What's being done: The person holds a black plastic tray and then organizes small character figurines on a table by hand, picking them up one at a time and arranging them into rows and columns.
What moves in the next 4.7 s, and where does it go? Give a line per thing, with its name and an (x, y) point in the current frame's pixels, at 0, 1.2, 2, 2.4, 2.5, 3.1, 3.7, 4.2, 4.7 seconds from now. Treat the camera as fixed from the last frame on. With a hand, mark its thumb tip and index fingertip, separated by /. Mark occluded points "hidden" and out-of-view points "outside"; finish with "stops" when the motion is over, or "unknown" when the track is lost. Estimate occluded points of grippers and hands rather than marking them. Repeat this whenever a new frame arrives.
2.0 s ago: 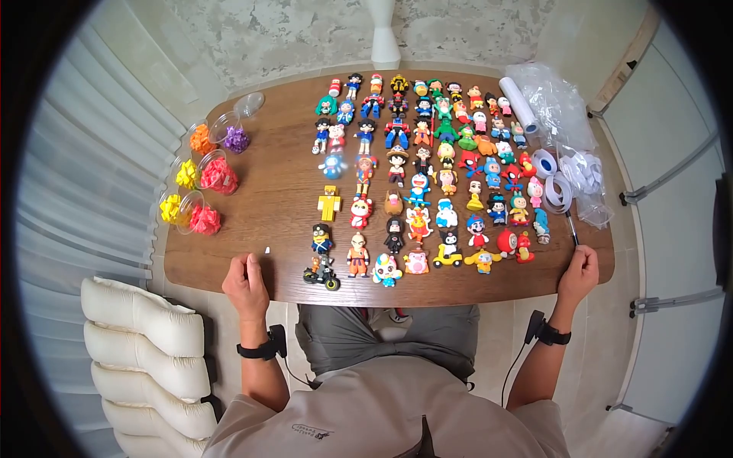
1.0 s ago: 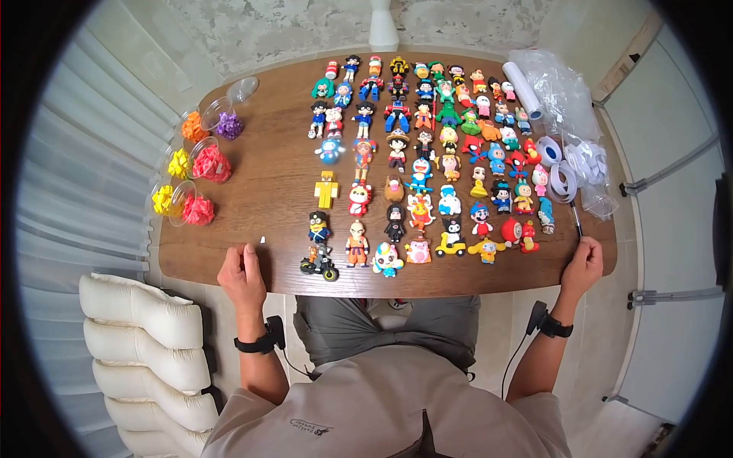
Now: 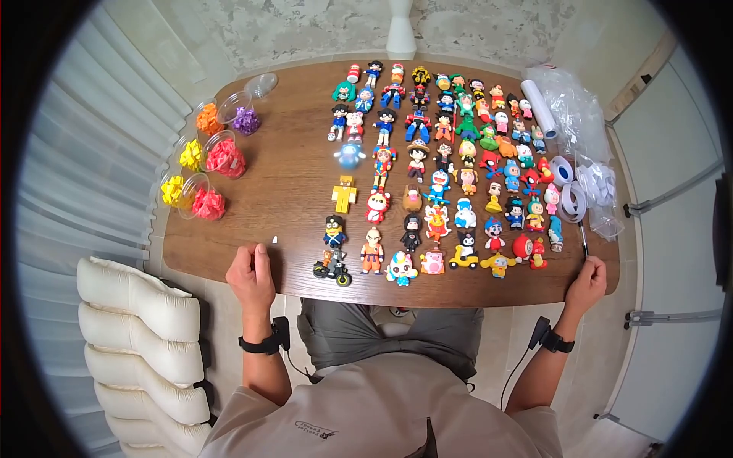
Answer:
left hand: (259, 245)/(261, 253) (316, 200)/(328, 166) (340, 169)/(359, 155) (345, 170)/(358, 157) (345, 171)/(358, 157) (364, 178)/(381, 165) (350, 151)/(360, 143) (342, 170)/(358, 158) (345, 172)/(351, 162)

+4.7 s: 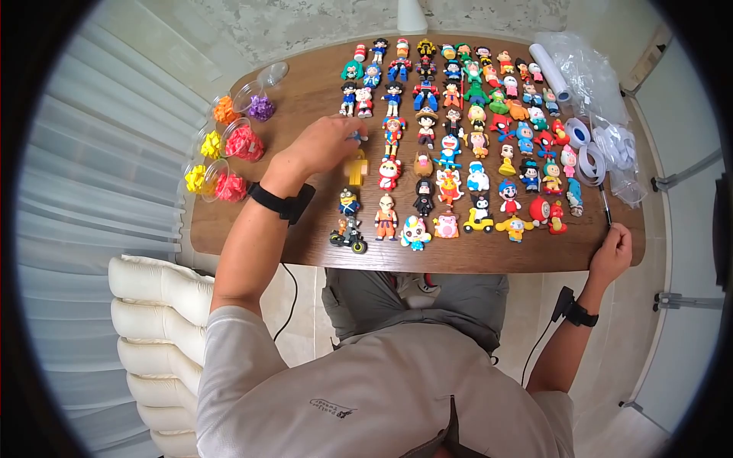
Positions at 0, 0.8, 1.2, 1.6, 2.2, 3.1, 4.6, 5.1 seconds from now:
orange, red and blue figurine: (393, 135) (393, 135) (393, 135) (402, 129) (333, 65) hidden (335, 54) (361, 50)
left hand: (354, 143)/(360, 134) (354, 143)/(361, 135) (387, 138)/(375, 130) (401, 140)/(384, 135) (332, 73)/(319, 77) (364, 46)/(350, 45) (334, 60)/(323, 59) (363, 55)/(349, 55)

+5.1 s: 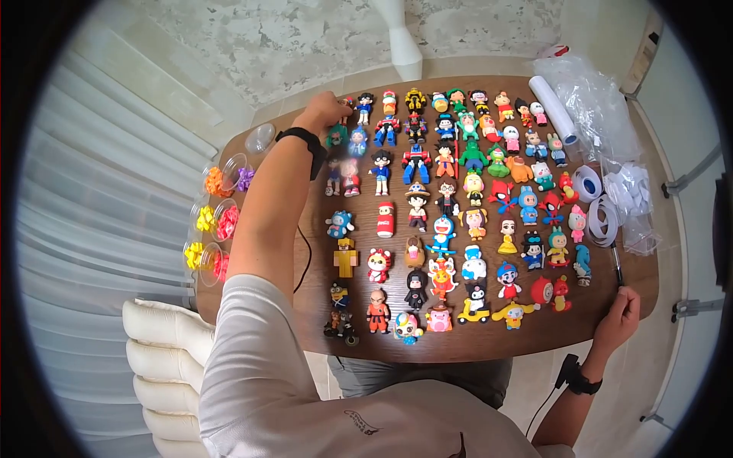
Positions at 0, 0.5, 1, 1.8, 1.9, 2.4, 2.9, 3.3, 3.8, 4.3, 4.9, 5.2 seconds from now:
bald figurine in orange outfit: (378, 310) (378, 310) (378, 310) (378, 310) (378, 310) (378, 310) (378, 310) (378, 310) (378, 310) (378, 310) (380, 320) (346, 284)
left hand: (349, 113)/(335, 113) (349, 117)/(326, 132) (351, 129)/(325, 142) (340, 240)/(334, 227) (335, 266)/(330, 250) (340, 308)/(337, 280) (339, 308)/(339, 283) (316, 293)/(318, 276) (332, 346)/(344, 326) (347, 341)/(349, 315) (368, 335)/(380, 302) (339, 296)/(339, 261)

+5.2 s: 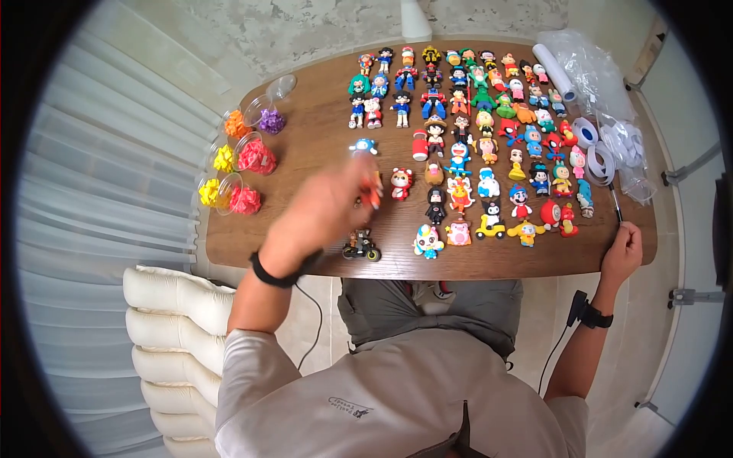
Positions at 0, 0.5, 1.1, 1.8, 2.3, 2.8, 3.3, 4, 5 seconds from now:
bald figurine in orange outfit: (373, 190) (326, 147) (326, 147) (322, 145) (331, 83) (362, 83) stops
teal-haired girl figurine: (359, 85) (359, 85) (361, 89) (324, 102) (324, 102) hidden hidden (324, 124) (314, 136)
left hand: (367, 200)/(370, 163) (322, 130)/(316, 106) (366, 81)/(347, 83) (326, 139)/(316, 145) (333, 82)/(327, 88) (365, 77)/(354, 84) (365, 79)/(354, 85) (325, 124)/(316, 119) (397, 125)/(402, 95)

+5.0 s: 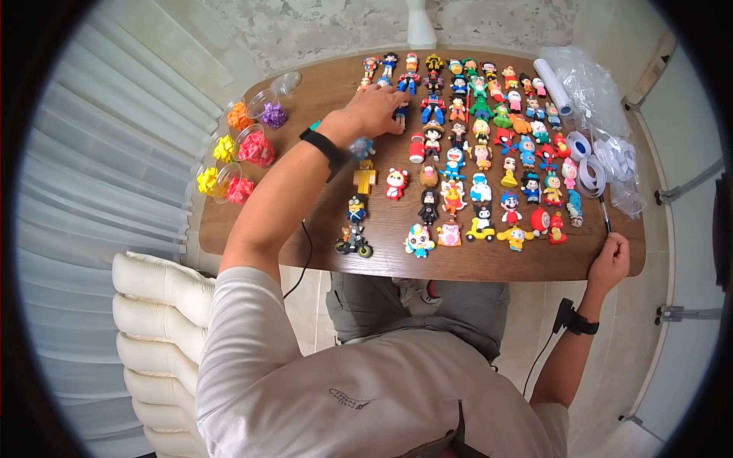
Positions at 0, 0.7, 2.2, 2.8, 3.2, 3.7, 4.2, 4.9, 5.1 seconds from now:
straw-hat boy figurine: (433, 140) (433, 140) (433, 140) (433, 141) (408, 114) (397, 142) stops
round blue and white figurine: (362, 148) (362, 148) (362, 148) (362, 148) (362, 148) (362, 148) (366, 147) (326, 181) hidden
left hand: (397, 128)/(404, 99) (355, 213)/(353, 194) (402, 151)/(400, 138) (434, 132)/(429, 121) (406, 108)/(400, 102) (396, 131)/(392, 123) (368, 148)/(364, 133) (339, 166)/(332, 154) (396, 144)/(393, 128)

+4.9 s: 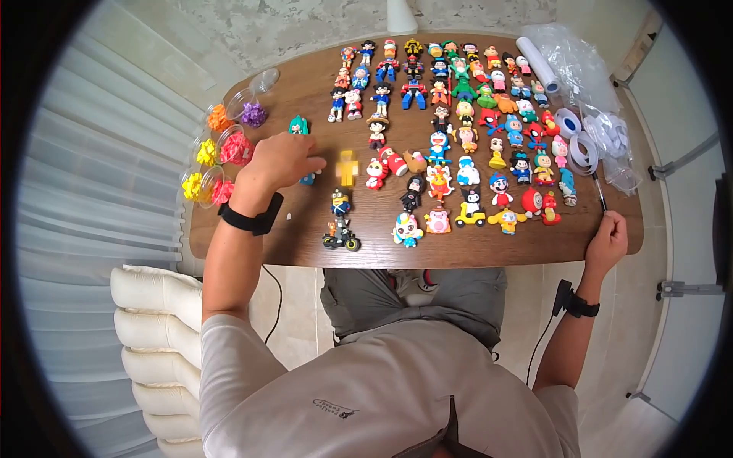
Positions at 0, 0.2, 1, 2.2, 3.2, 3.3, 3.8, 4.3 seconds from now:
round blue and white figurine: (308, 176) hidden hidden (308, 173) (441, 110) (442, 113) stops
brown-haired wizard figurine with glasses: (441, 119) (441, 119) (437, 107) (357, 134) stops
left hand: (320, 160)/(312, 148) (375, 132)/(372, 116) (435, 93)/(422, 80) (300, 145)/(298, 129) (435, 122)/(438, 98) (439, 125)/(440, 101) (362, 85)/(361, 70) (300, 137)/(297, 114)

